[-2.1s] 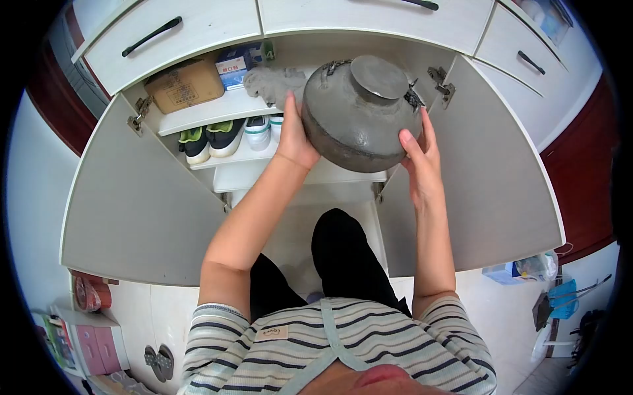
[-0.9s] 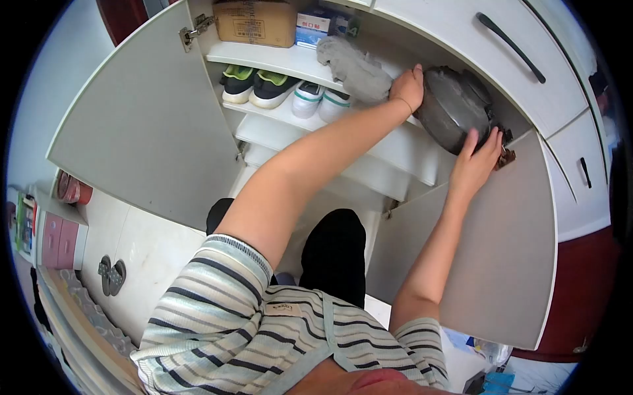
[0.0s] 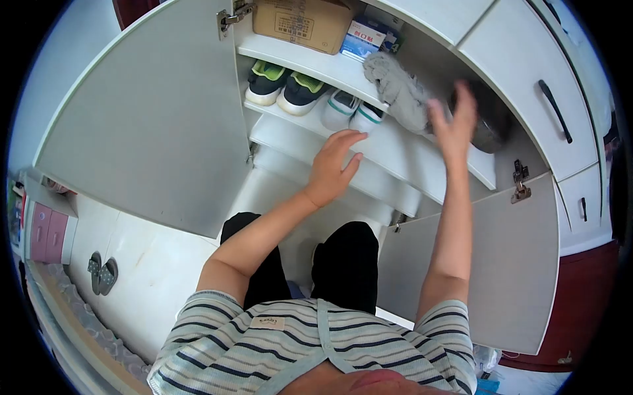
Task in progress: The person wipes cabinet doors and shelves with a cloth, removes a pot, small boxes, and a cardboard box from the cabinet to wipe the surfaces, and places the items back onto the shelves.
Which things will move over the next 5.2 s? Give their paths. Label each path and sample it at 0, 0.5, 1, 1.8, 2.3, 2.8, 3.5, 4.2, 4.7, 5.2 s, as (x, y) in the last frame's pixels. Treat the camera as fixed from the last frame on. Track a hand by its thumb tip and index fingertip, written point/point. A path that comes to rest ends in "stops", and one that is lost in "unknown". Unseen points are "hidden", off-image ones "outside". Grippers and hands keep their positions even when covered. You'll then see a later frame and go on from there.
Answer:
gray cleaning cloth: (399, 91) (323, 102) (311, 99) (333, 102) (317, 121) (295, 139) (315, 132) (338, 135) (325, 132) (304, 126)
small blue bandage box: (363, 40) (363, 40) (367, 42) (363, 141) (344, 144) (327, 163) (353, 147) (436, 179) (423, 158) (423, 158)
left hand: (358, 154)/(365, 134) (322, 114)/(330, 98) (308, 104)/(315, 96) (347, 141)/(321, 101) (302, 127)/(318, 109) (279, 154)/(309, 142) (311, 127)/(330, 123) (349, 138)/(350, 125) (318, 118)/(336, 116) (263, 103)/(302, 95)
right hand: (431, 99)/(457, 82) (330, 129)/(331, 102) (362, 39)/(392, 25) (339, 143)/(368, 95) (323, 160)/(398, 112) (352, 158)/(350, 115) (374, 141)/(376, 114) (419, 190)/(460, 176) (415, 171)/(443, 168) (393, 68)/(414, 53)

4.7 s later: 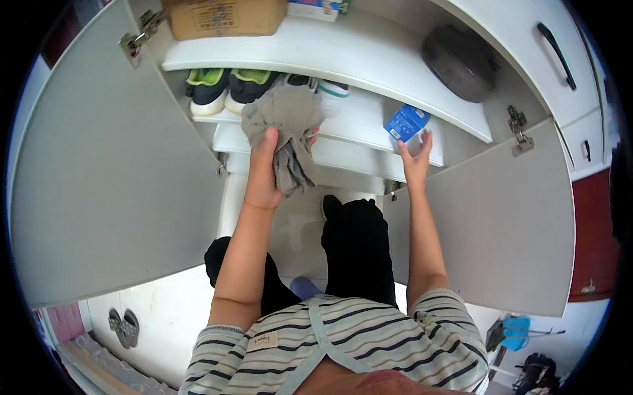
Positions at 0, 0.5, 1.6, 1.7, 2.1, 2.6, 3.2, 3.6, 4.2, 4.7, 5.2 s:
gray cleaning cloth: (285, 128) (251, 130) (281, 124) (336, 138) (249, 119) (272, 134) (266, 133) (272, 137) (263, 147) (311, 183) (278, 148)
blue and white carton: (315, 9) (315, 9) (286, 103) (284, 112) (300, 152) (312, 153) (331, 167) (339, 155) (317, 157) (350, 129) (379, 123)
left hand: (268, 121)/(291, 108) (201, 123)/(244, 96) (294, 153)/(275, 124) (317, 165)/(299, 128) (216, 120)/(219, 105) (236, 132)/(284, 111) (290, 164)/(270, 122) (298, 148)/(277, 118) (298, 147)/(284, 111) (292, 143)/(314, 132) (253, 128)/(266, 116)
right hand: (400, 139)/(430, 128) (347, 30)/(368, 7) (294, 138)/(303, 103) (304, 148)/(307, 120) (297, 163)/(310, 127) (300, 181)/(353, 134) (325, 183)/(353, 146) (334, 164)/(368, 134) (321, 188)/(362, 125) (335, 148)/(377, 121) (376, 133)/(397, 108)

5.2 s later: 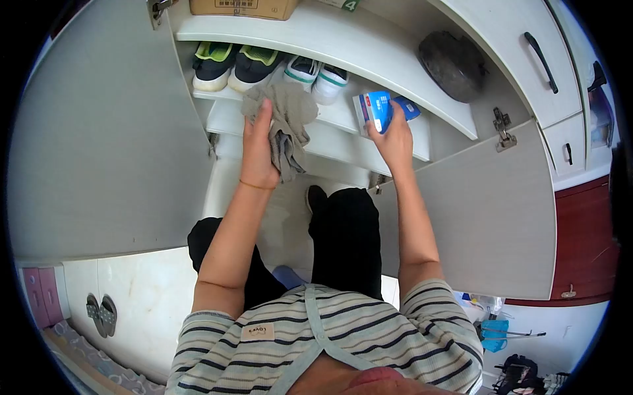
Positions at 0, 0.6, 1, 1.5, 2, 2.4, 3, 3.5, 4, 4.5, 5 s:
gray cleaning cloth: (283, 120) (310, 127) (267, 111) (251, 107) (251, 92) (256, 111) (298, 161) (293, 131) (295, 132) (303, 127) (271, 116)
blue and white carton: hidden hidden hidden outside (308, 101) (301, 122) (316, 111) (361, 114) (369, 104) stops
left hand: (263, 99)/(274, 91) (273, 91)/(303, 91) (239, 91)/(263, 83) (220, 89)/(245, 82) (259, 110)/(254, 91) (234, 95)/(255, 86) (268, 122)/(307, 111) (280, 114)/(293, 107) (277, 113)/(292, 108) (270, 109)/(300, 102) (235, 99)/(265, 89)
right hand: (371, 120)/(392, 100) (345, 126)/(356, 91) (354, 0)/outside outside (309, 118)/(303, 87) (298, 138)/(326, 110) (304, 124)/(338, 108) (357, 123)/(387, 105) (363, 112)/(389, 99) (345, 63)/(354, 42) outside

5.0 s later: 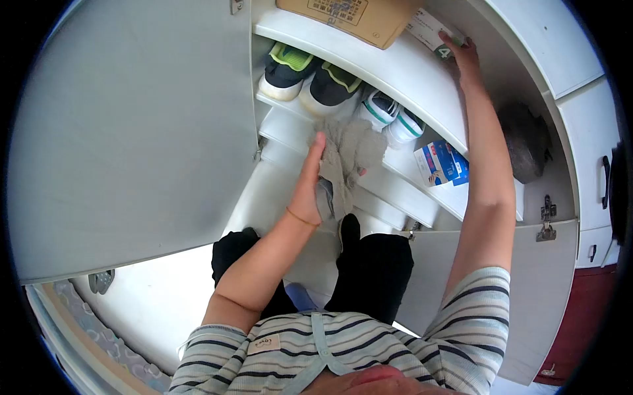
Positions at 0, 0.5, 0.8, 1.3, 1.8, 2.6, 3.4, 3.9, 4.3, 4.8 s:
gray cleaning cloth: (348, 160) (322, 142) (331, 142) (370, 183) (362, 267) (360, 268) (353, 263) (366, 278) (389, 249) (419, 248)
white and green box marked 4: (433, 34) (464, 110) (407, 210) (425, 252) (384, 257) (399, 259) (394, 253) (382, 260) (371, 282) (395, 277)
left hand: (314, 130)/(346, 125) (294, 135)/(324, 119) (346, 165)/(333, 157) (390, 203)/(377, 183) (359, 213)/(383, 207) (387, 226)/(395, 209) (380, 208)/(368, 190) (366, 208)/(384, 209) (372, 215)/(370, 195) (390, 234)/(380, 206)
right hand: (437, 31)/(456, 32) (448, 136)/(510, 109) (389, 223)/(458, 187) (409, 248)/(464, 221) (384, 254)/(420, 229) (404, 249)/(431, 226) (429, 234)/(413, 214) (405, 231)/(404, 223) (369, 261)/(395, 245) (419, 227)/(436, 216)

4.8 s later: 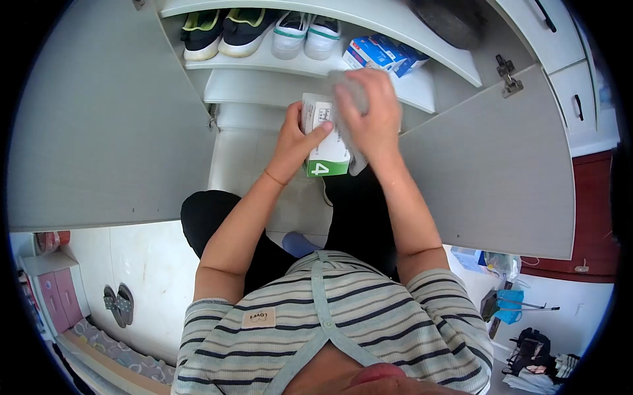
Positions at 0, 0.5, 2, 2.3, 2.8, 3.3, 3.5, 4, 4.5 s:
gray cleaning cloth: (350, 111) (339, 83) (270, 91) (254, 87) (234, 79) (260, 132) (248, 128) (267, 159) (281, 233)
white and green box marked 4: (325, 136) (322, 137) (396, 4) stops
brown cardboard box: outside outside outside outside outside outside (288, 1) (299, 20) (296, 80)
left hand: (326, 118)/(311, 101) (276, 106)/(313, 99) (239, 75)/(250, 75) (221, 74)/(232, 72) (185, 65)/(214, 53) (215, 78)/(247, 69) (191, 69)/(230, 56) (219, 111)/(248, 98) (258, 193)/(253, 166)
right hand: (339, 90)/(350, 74) (345, 91)/(348, 82) outside outside outside outside (363, 10)/outside (408, 5)/outside (466, 53)/(436, 34)

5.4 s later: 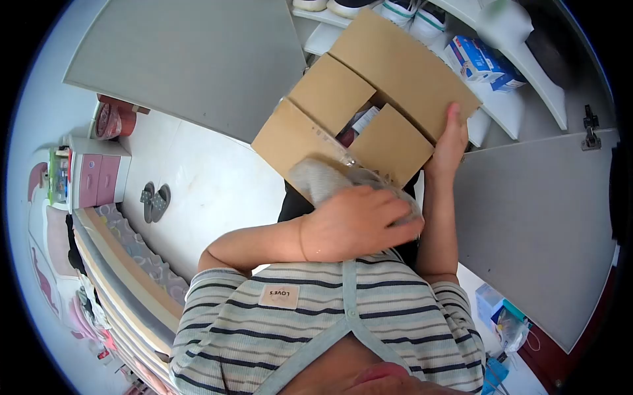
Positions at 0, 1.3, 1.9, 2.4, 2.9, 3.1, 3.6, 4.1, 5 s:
gray cleaning cloth: (336, 183) (389, 163) (275, 124) (283, 112) (296, 159) (301, 169) (304, 193) (359, 176) (242, 134)
brown cardboard box: (364, 118) (352, 116) (387, 145) (389, 144) (380, 113) (380, 115) (372, 106) (366, 96) (389, 156)
left hand: (390, 231)/(412, 222) (405, 246)/(423, 235) (269, 112)/(264, 94) (272, 102)/(266, 96) (297, 157)/(285, 146) (308, 178)/(293, 165) (349, 218)/(359, 221) (406, 198)/(410, 190) (252, 92)/(245, 79)
right hand: (458, 102)/(446, 92) (448, 96)/(439, 93) (467, 104)/(455, 94) (478, 115)/(466, 106) (472, 116)/(460, 100) (477, 122)/(463, 105) (464, 115)/(455, 99) (456, 120)/(447, 104) (481, 160)/(485, 147)

